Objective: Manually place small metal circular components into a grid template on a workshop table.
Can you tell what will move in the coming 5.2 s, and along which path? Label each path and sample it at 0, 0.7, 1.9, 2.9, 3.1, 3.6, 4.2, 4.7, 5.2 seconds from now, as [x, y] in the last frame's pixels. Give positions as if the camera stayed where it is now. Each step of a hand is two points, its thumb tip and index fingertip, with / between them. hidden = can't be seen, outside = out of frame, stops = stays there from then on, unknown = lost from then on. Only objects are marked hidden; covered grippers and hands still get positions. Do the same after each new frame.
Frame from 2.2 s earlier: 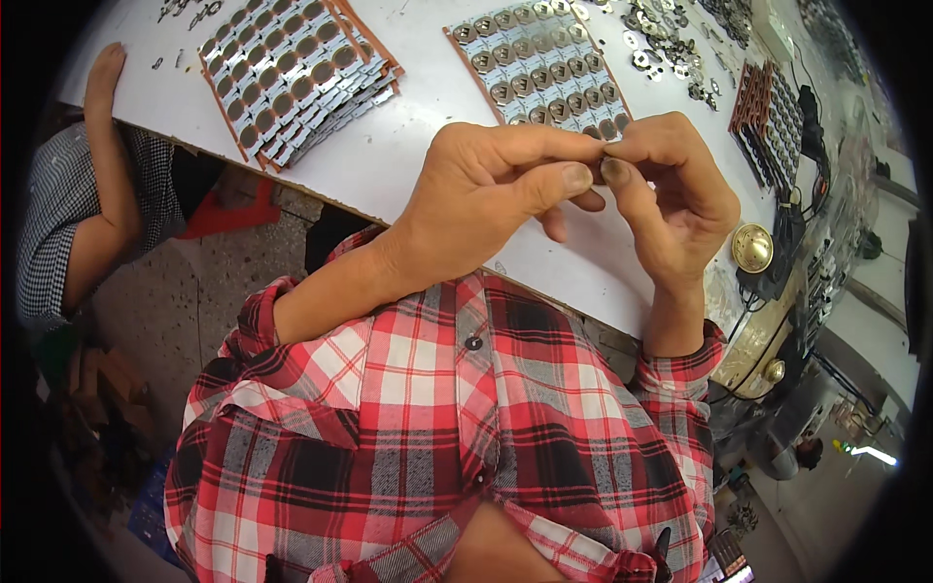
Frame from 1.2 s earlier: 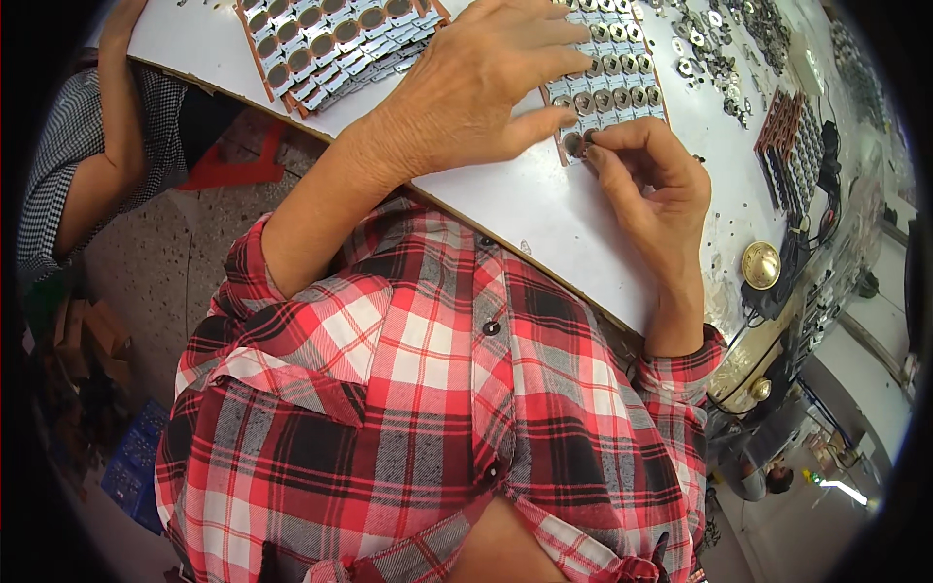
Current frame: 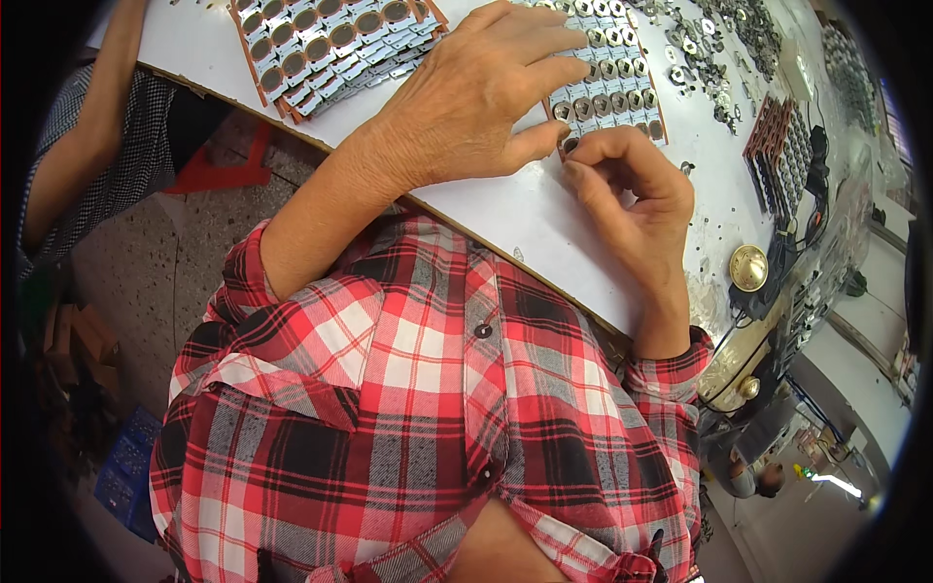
small slotted metal disc: [569, 147] [527, 163] [586, 164] [581, 156] [583, 153] stops
small slotted metal disc: [687, 168] [687, 168] [687, 168] [687, 168] [687, 168] [687, 168] [687, 168] [687, 168] [622, 140]
left hand: [552, 121]/[586, 56] [556, 73]/[585, 52] [554, 99]/[584, 75] [572, 123]/[586, 85] [572, 122]/[588, 82] [558, 117]/[589, 86] [555, 121]/[588, 86] [556, 119]/[588, 86] [567, 113]/[586, 77]
right hand: [568, 171]/[578, 158] [549, 169]/[545, 148] [607, 150]/[593, 144] [599, 155]/[598, 136] [597, 154]/[594, 140] [669, 153]/[669, 132] [704, 161]/[702, 156] [677, 165]/[687, 157] [624, 144]/[623, 126]

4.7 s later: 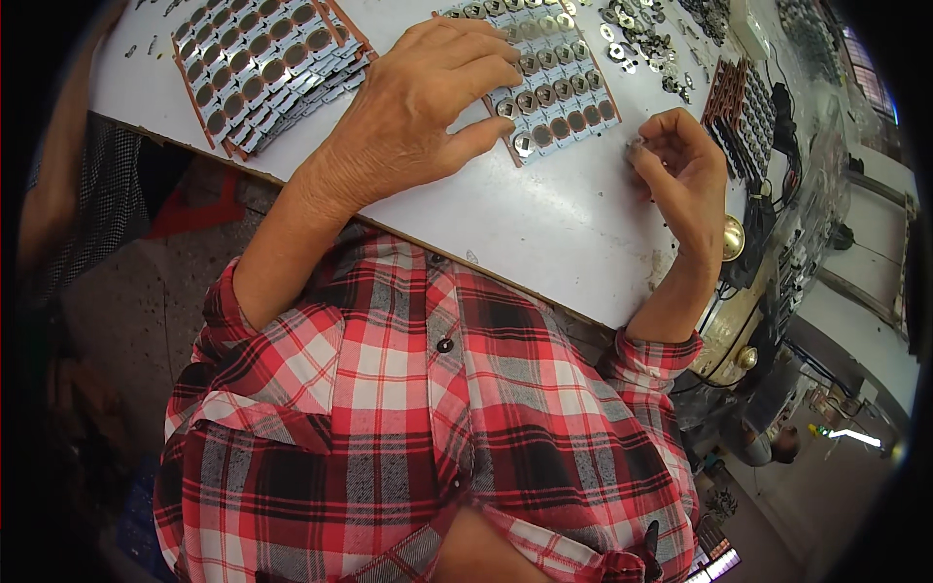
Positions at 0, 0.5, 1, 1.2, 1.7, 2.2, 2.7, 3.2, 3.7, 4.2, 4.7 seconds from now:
small slotted metal disc: [637, 144] [559, 126] [558, 130] [542, 137] [544, 141] [542, 142] stops
small slotted metal disc: hidden hidden hidden hidden hidden hidden hidden [629, 91] [629, 108] [574, 130] [560, 138]
left hand: [495, 117]/[521, 78] [504, 109]/[515, 69] [503, 111]/[515, 70] [503, 91]/[516, 65] [508, 109]/[518, 68] [504, 120]/[513, 78] [497, 124]/[513, 84] [496, 124]/[513, 86] [492, 123]/[512, 84] [509, 127]/[521, 81] [516, 125]/[533, 77]
right hand: [631, 143]/[640, 134] [569, 130]/[567, 113] [568, 128]/[562, 116] [563, 135]/[556, 123] [560, 133]/[552, 118] [555, 149]/[544, 132] [592, 118]/[587, 95] [632, 97]/[636, 84] [642, 108]/[638, 79] [588, 128]/[579, 104] [570, 145]/[565, 128]

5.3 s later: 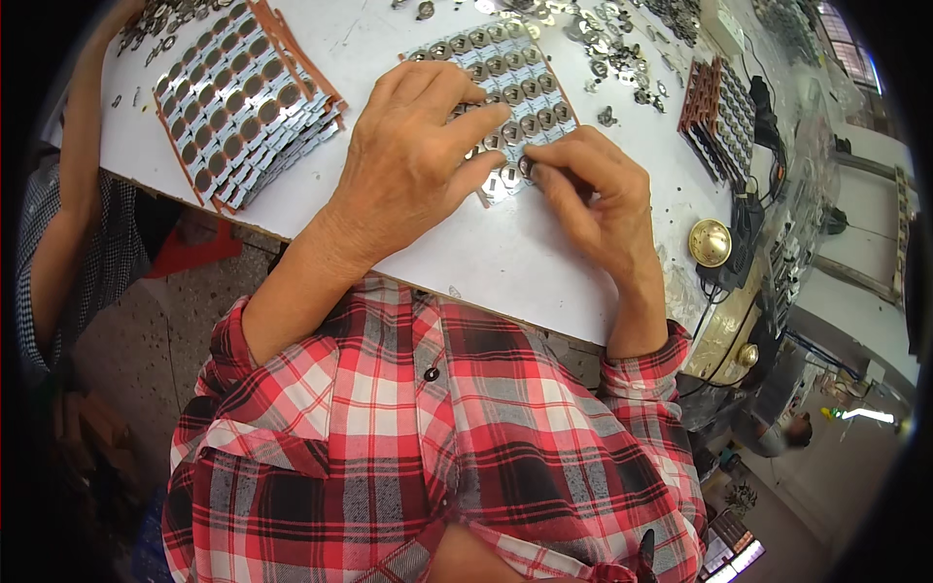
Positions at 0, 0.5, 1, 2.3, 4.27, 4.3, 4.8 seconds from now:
small slotted metal disc: [606, 117] [609, 118] [580, 142] [544, 161] [535, 165] stops
left hand: [482, 156]/[503, 112] [478, 151]/[502, 112] [483, 154]/[502, 112] [482, 150]/[517, 112] [479, 151]/[507, 117] [481, 150]/[506, 119] [494, 175]/[511, 118]
right hand: [555, 165]/[546, 146] [614, 124]/[620, 117] [598, 136]/[591, 129] [557, 162]/[549, 151] [577, 151]/[562, 145] stops

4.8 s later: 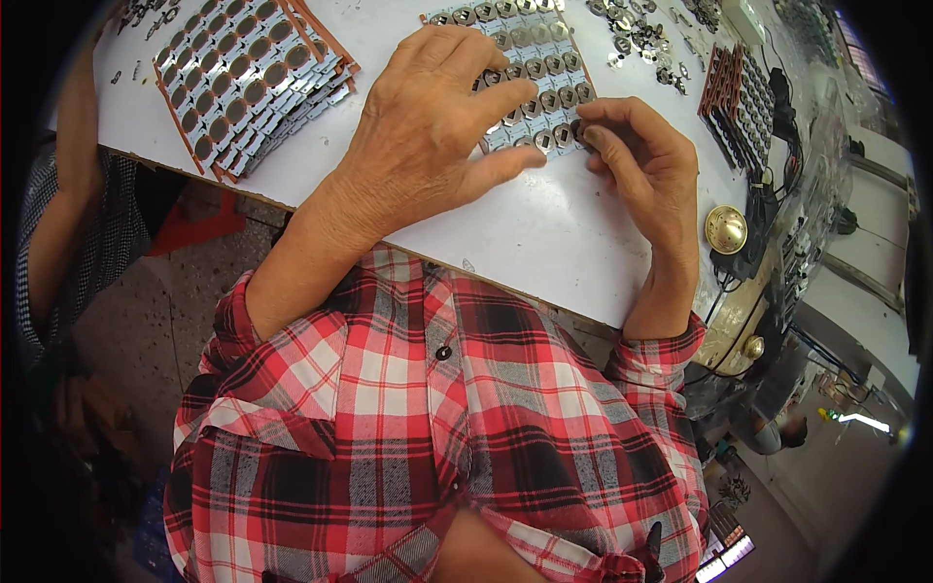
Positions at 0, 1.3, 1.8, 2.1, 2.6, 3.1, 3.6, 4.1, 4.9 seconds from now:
grid template sheet filled with metal discs: [519, 71] [519, 71] [519, 71] [519, 71] [519, 71] [519, 71] [519, 71] [665, 76] [761, 108]
small slotted metal disc: hidden [616, 63] [650, 81] [616, 121] [593, 136] [586, 130] [594, 128] hidden hidden
left hand: [511, 146]/[531, 88] [501, 161]/[534, 93] [501, 159]/[534, 94] [508, 156]/[528, 95] [502, 154]/[536, 92] [504, 158]/[535, 91] [543, 161]/[544, 55] [495, 124]/[512, 48] [493, 113]/[523, 68]
right hand: [592, 128]/[580, 112] [614, 87]/[617, 60] [649, 82]/[632, 81] [626, 113]/[606, 110] [605, 134]/[594, 125] [592, 133]/[591, 122] [564, 143]/[624, 82] [627, 116]/[719, 83] [612, 57]/[626, 38]

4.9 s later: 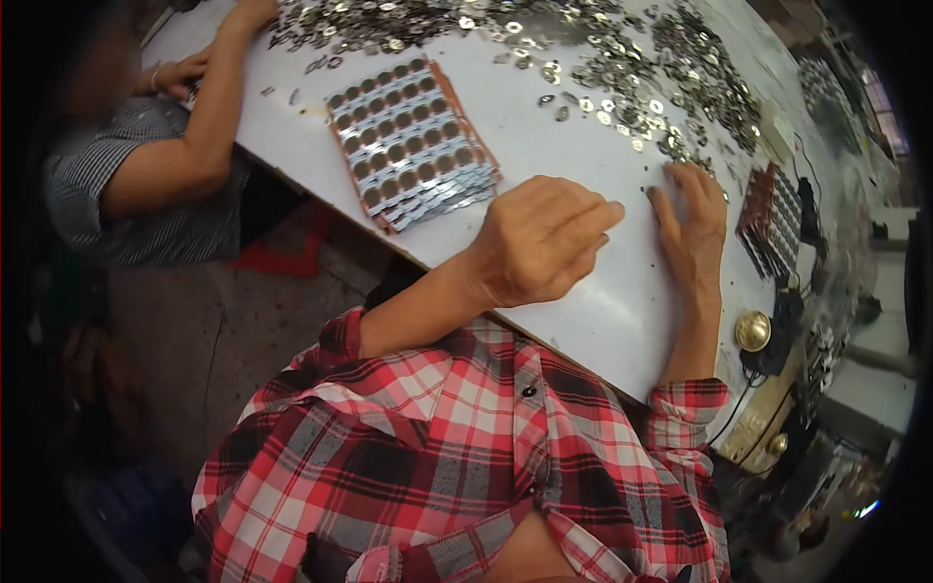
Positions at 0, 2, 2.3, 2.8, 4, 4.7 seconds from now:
grid template sheet with dark empty circles: [401, 134] [615, 263] [614, 275] [614, 284] stops
small slotted metal disc: hidden hidden [698, 180] [710, 197] [590, 233] [578, 238]
left hand: [587, 230]/[614, 202] [554, 299]/[597, 229] [563, 327]/[593, 247] [564, 318]/[586, 246] [577, 350]/[589, 284] [587, 366]/[588, 303]
right hand: [669, 187]/[680, 171] [678, 184]/[682, 177] [692, 185]/[693, 182] [712, 195]/[706, 188] [595, 233]/[591, 217] [592, 238]/[589, 232]

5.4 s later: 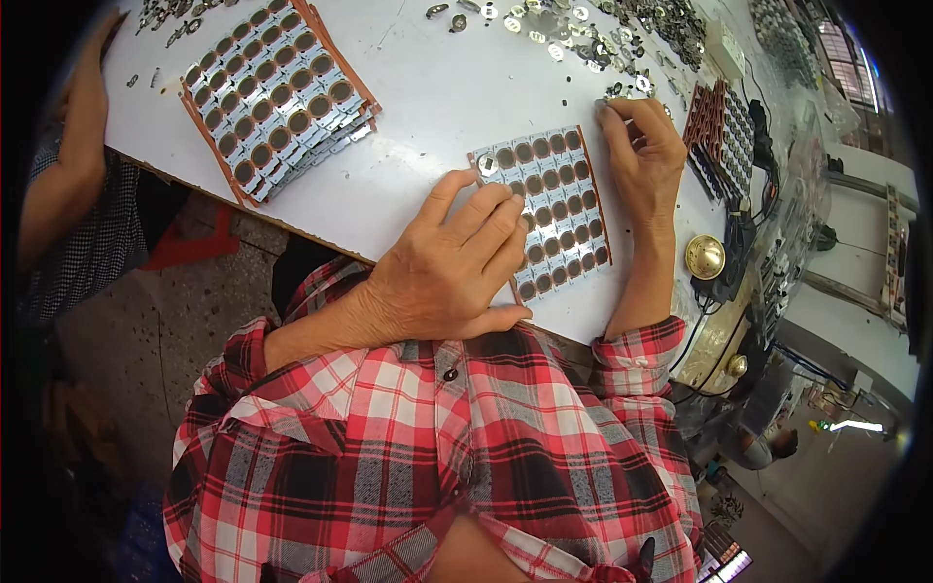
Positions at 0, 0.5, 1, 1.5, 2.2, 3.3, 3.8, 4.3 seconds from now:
small slotted metal disc: [602, 106] [526, 155] [511, 170] [514, 164] [517, 155] [517, 160] [509, 156] [509, 156]
right hand: [608, 117]/[608, 107] [531, 154]/[526, 146] [523, 170]/[517, 163] [528, 164]/[525, 160] [523, 160]/[524, 135] [525, 155]/[527, 150] [562, 131]/[564, 122] [628, 129]/[626, 118]

